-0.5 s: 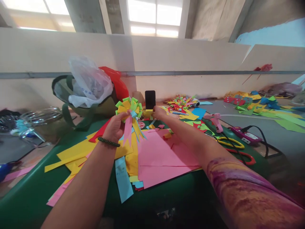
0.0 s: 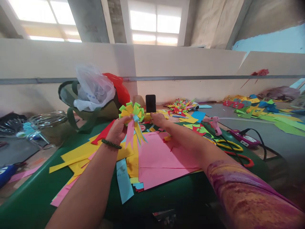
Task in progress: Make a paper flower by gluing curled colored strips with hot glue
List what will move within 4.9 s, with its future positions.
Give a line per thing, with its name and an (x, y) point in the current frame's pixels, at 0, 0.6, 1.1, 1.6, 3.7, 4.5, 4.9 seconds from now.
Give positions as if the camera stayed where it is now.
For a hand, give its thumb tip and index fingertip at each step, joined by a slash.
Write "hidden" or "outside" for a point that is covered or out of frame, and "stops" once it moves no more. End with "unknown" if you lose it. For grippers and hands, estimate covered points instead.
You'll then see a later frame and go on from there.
yellow-green paper flower with ribbon tails: (133, 117) (134, 117) (134, 118) (141, 122) (152, 130) (155, 129) (155, 129)
left hand: (133, 116)/(132, 114) (135, 117)/(133, 115) (136, 118)/(134, 116) (144, 123)/(140, 122) (158, 133)/(153, 132) (158, 134)/(156, 133) (159, 134)/(156, 133)
right hand: (151, 120)/(151, 117) (150, 121)/(151, 118) (150, 119)/(150, 118) (158, 122)/(157, 121) (156, 123)/(156, 120) (157, 130)/(154, 118) (156, 130)/(155, 118)

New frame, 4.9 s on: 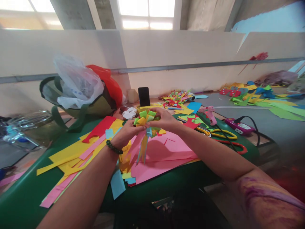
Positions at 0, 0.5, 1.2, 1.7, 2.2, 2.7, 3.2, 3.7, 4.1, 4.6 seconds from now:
right hand: (147, 124)/(147, 112) (147, 125)/(146, 114) (148, 122)/(148, 111) (150, 114)/(153, 115) (149, 115)/(152, 117) (149, 115)/(152, 118) (149, 115)/(149, 117) (148, 117)/(151, 117) (149, 116)/(150, 116) (149, 115)/(148, 116)

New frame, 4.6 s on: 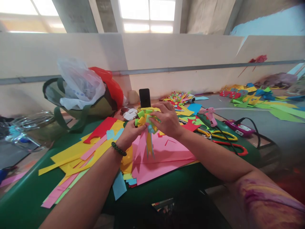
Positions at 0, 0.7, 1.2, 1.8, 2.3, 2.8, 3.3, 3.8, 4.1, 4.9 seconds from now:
right hand: (150, 117)/(149, 117) (150, 117)/(153, 120) (151, 117)/(155, 121) (153, 110)/(155, 114) (151, 115)/(151, 117) (149, 115)/(150, 117) (150, 118)/(151, 120) (151, 118)/(154, 123) (151, 119)/(153, 122) (151, 120)/(151, 119)

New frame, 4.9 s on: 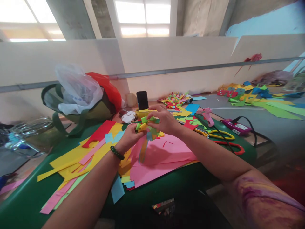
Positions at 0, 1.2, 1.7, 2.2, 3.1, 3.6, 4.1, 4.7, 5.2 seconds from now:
yellow-green paper flower with ribbon tails: (147, 128) hidden (134, 117) (109, 111) (138, 121) (141, 125) stops
pink hot glue gun: (206, 114) (206, 114) (206, 114) (206, 114) (206, 114) (219, 92) (165, 127) (162, 125) (161, 127)
right hand: (148, 122)/(148, 121) (175, 89)/(181, 99) (149, 134)/(142, 132) (189, 84)/(192, 79) (203, 117)/(211, 121) (208, 100)/(210, 104) (158, 134)/(157, 129) (156, 132)/(151, 126) (155, 134)/(151, 128)

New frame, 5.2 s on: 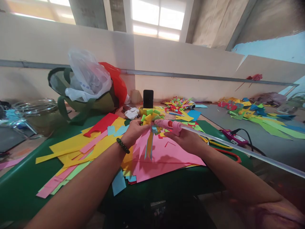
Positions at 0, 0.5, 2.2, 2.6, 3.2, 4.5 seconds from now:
yellow-green paper flower with ribbon tails: (151, 123) (151, 122) (138, 114) (135, 114) (136, 116) (153, 135)
pink hot glue gun: (171, 126) (170, 127) (212, 114) (208, 121) stops
small pink paper cutout: (158, 125) (158, 125) (158, 125) (158, 125) hidden (157, 132)
left hand: (156, 124)/(150, 127) (157, 124)/(149, 126) (139, 117)/(136, 115) (136, 115)/(133, 112) (137, 118)/(133, 118) (152, 134)/(150, 135)
right hand: (163, 133)/(158, 126) (163, 132)/(157, 127) (203, 115)/(207, 122) (204, 125)/(212, 130) (155, 128)/(151, 128) (160, 127)/(158, 129)

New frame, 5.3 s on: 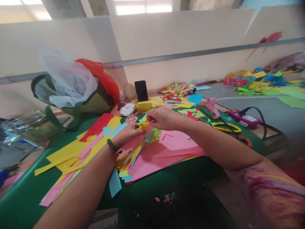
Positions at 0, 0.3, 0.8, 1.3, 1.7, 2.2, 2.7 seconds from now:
yellow-green paper flower with ribbon tails: (148, 132) (147, 132) (140, 117) (141, 116) stops
small pink paper cutout: (149, 128) (149, 127) (135, 110) (139, 110) (137, 111) (140, 113) (140, 114)
left hand: (146, 132)/(143, 133) (149, 132)/(149, 130) (142, 117)/(140, 117) (143, 121)/(139, 120) (144, 121)/(142, 116) (145, 121)/(139, 114) (145, 121)/(139, 111)
right hand: (155, 121)/(151, 124) (151, 122)/(148, 122) (142, 112)/(144, 113) (142, 114)/(143, 112) (141, 116)/(142, 104) (143, 119)/(140, 108) (143, 118)/(140, 109)

